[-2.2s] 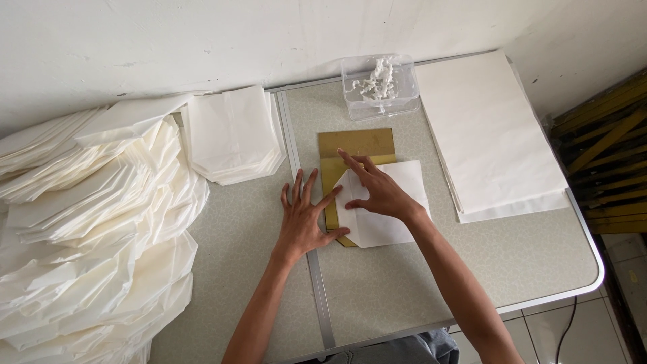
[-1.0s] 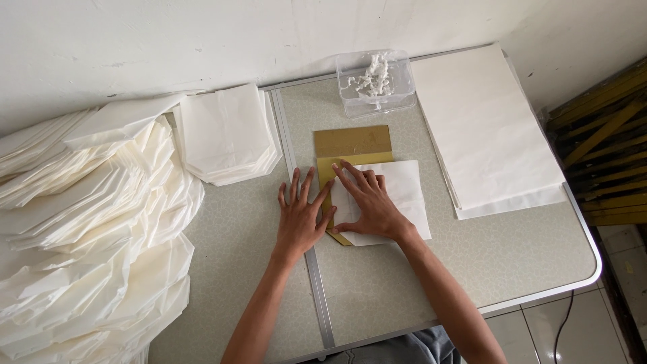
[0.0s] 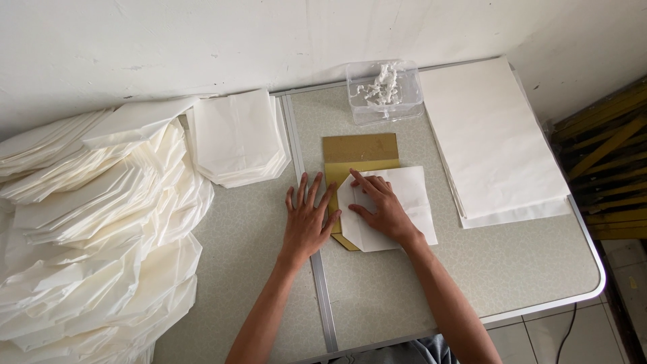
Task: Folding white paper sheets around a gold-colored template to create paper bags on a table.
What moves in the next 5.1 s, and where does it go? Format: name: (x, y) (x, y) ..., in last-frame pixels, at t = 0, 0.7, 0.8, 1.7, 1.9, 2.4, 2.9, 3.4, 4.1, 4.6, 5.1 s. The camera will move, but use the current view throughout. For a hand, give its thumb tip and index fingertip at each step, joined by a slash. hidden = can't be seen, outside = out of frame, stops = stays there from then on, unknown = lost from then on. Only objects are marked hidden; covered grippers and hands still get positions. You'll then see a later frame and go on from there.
white folded paper bag: (388, 209) (387, 209) (387, 208) (387, 208) (388, 208) (387, 207) (376, 203) (374, 212) (377, 205) (377, 204) (382, 210)
left hand: (341, 212)/(336, 186) (342, 212)/(333, 184) (343, 214)/(332, 184) (345, 222)/(334, 182) (345, 221)/(341, 186) (346, 224)/(344, 196) (344, 220)/(333, 183) (347, 220)/(325, 174) (348, 221)/(327, 176) (348, 221)/(324, 175) (344, 218)/(325, 176)
right hand: (350, 206)/(351, 171) (351, 220)/(343, 186) (354, 221)/(343, 190) (333, 210)/(335, 163) (337, 197)/(340, 159) (351, 239)/(349, 187) (364, 236)/(342, 212) (337, 213)/(337, 176) (336, 195)/(338, 160) (330, 173)/(330, 140) (349, 207)/(346, 180)

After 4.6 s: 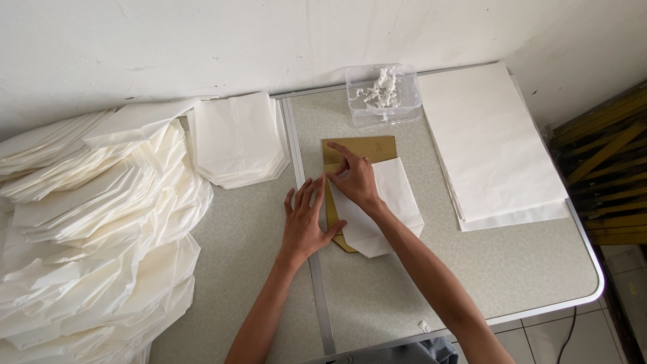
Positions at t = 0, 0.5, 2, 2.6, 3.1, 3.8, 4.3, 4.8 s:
white folded paper bag: (376, 206) (380, 211) (381, 218) (381, 219) (378, 220) (385, 203) stops
left hand: (346, 222)/(324, 177) (343, 220)/(324, 178) (341, 228)/(326, 178) (346, 227)/(328, 179) (346, 227)/(328, 180) (347, 219)/(333, 185) stops
right hand: (329, 175)/(329, 142) (348, 209)/(345, 181) (332, 226)/(328, 225) (351, 191)/(346, 189) (369, 168)/(363, 161) (352, 204)/(353, 175) (333, 205)/(339, 164) (333, 211)/(335, 160)

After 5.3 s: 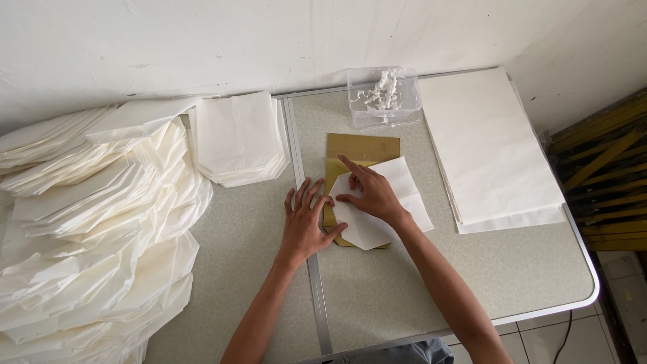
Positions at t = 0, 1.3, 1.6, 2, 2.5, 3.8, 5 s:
left hand: (346, 226)/(331, 206) (349, 227)/(328, 198) (349, 227)/(328, 198) (350, 226)/(328, 197) (348, 226)/(327, 200) (347, 225)/(333, 190) (352, 235)/(339, 193)
right hand: (336, 199)/(341, 156) (341, 199)/(340, 158) (342, 201)/(340, 163) (335, 185)/(341, 151) (353, 203)/(340, 166) (327, 207)/(332, 162) (348, 207)/(339, 167)

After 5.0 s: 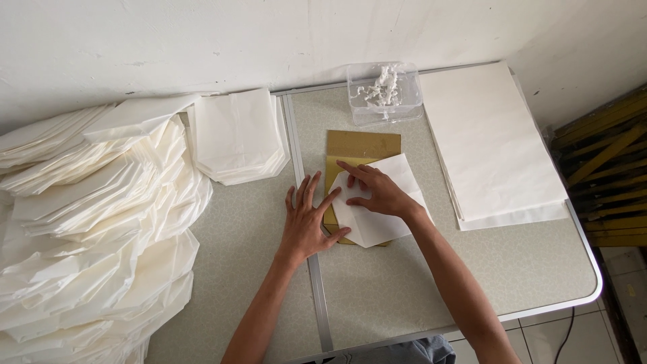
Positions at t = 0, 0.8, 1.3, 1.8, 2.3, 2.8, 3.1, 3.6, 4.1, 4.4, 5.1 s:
white folded paper bag: (382, 201) (384, 202) (383, 202) (381, 205) (392, 220) (357, 191) (363, 190) (374, 194) (380, 190) stops
left hand: (353, 233)/(340, 190) (354, 236)/(337, 189) (354, 234)/(337, 190) (355, 247)/(358, 216) (350, 241)/(359, 239) (317, 198)/(311, 183) (338, 211)/(330, 180) (335, 207)/(341, 183) (347, 218)/(337, 182) (348, 219)/(337, 183) (349, 219)/(332, 179)
right hand: (349, 204)/(339, 164) (337, 225)/(330, 165) (341, 226)/(334, 173) (380, 184)/(376, 162) (445, 159)/(447, 144) (390, 185)/(416, 143) (386, 183)/(413, 142) (356, 203)/(350, 189) (354, 204)/(349, 185) (336, 203)/(337, 170) (341, 216)/(340, 161)

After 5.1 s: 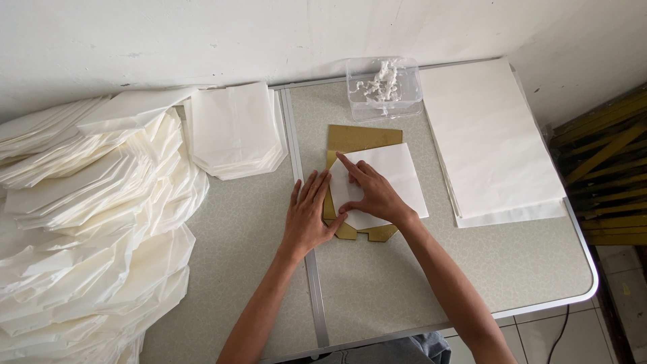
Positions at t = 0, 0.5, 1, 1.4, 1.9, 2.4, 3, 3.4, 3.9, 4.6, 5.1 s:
left hand: (347, 215)/(330, 175) (348, 217)/(328, 170) (347, 217)/(325, 171) (347, 217)/(321, 169) (345, 218)/(336, 176) (352, 223)/(339, 180) (353, 224)/(325, 168) (353, 223)/(327, 168) (353, 224)/(330, 169) (353, 223)/(331, 170) (344, 207)/(317, 166)
right hand: (339, 212)/(338, 157) (335, 169)/(350, 131) (327, 198)/(335, 140) (322, 182)/(340, 126) (339, 176)/(341, 137) (337, 217)/(340, 161) (326, 187)/(341, 135) (325, 160)/(342, 120) (337, 211)/(349, 153) (341, 154)/(357, 114) (325, 201)/(335, 147)

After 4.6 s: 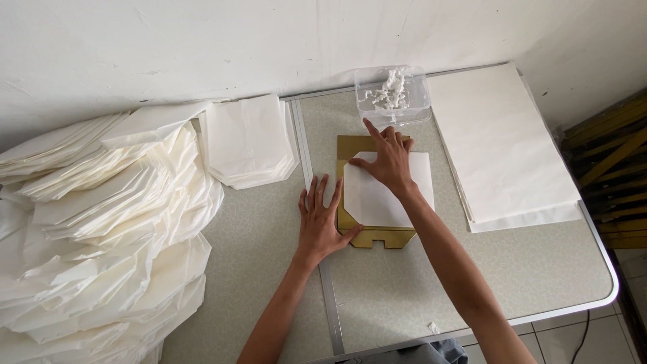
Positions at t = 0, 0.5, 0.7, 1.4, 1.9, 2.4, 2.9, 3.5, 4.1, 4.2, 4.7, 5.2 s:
white folded paper bag: (389, 190) (390, 199) (390, 200) (392, 203) (388, 197) (388, 198) (375, 186) (362, 181) (354, 185) (356, 181) (378, 179) (387, 187)
left hand: (364, 229)/(341, 177) (355, 213)/(327, 173) (355, 214)/(329, 173) (355, 214)/(334, 174) (354, 217)/(338, 176) (354, 216)/(340, 178) (353, 216)/(359, 192) (363, 222)/(357, 200) (363, 230)/(363, 203) (357, 229)/(358, 196) (352, 217)/(350, 198) (357, 217)/(340, 185)
right hand: (350, 161)/(365, 122) (336, 208)/(344, 155) (339, 197)/(351, 143) (350, 208)/(361, 157) (344, 181)/(362, 135) (350, 170)/(360, 137) (364, 213)/(355, 183) (371, 220)/(376, 173) (392, 188)/(398, 162) (399, 184)/(401, 161) (367, 210)/(361, 188) (350, 213)/(350, 167)

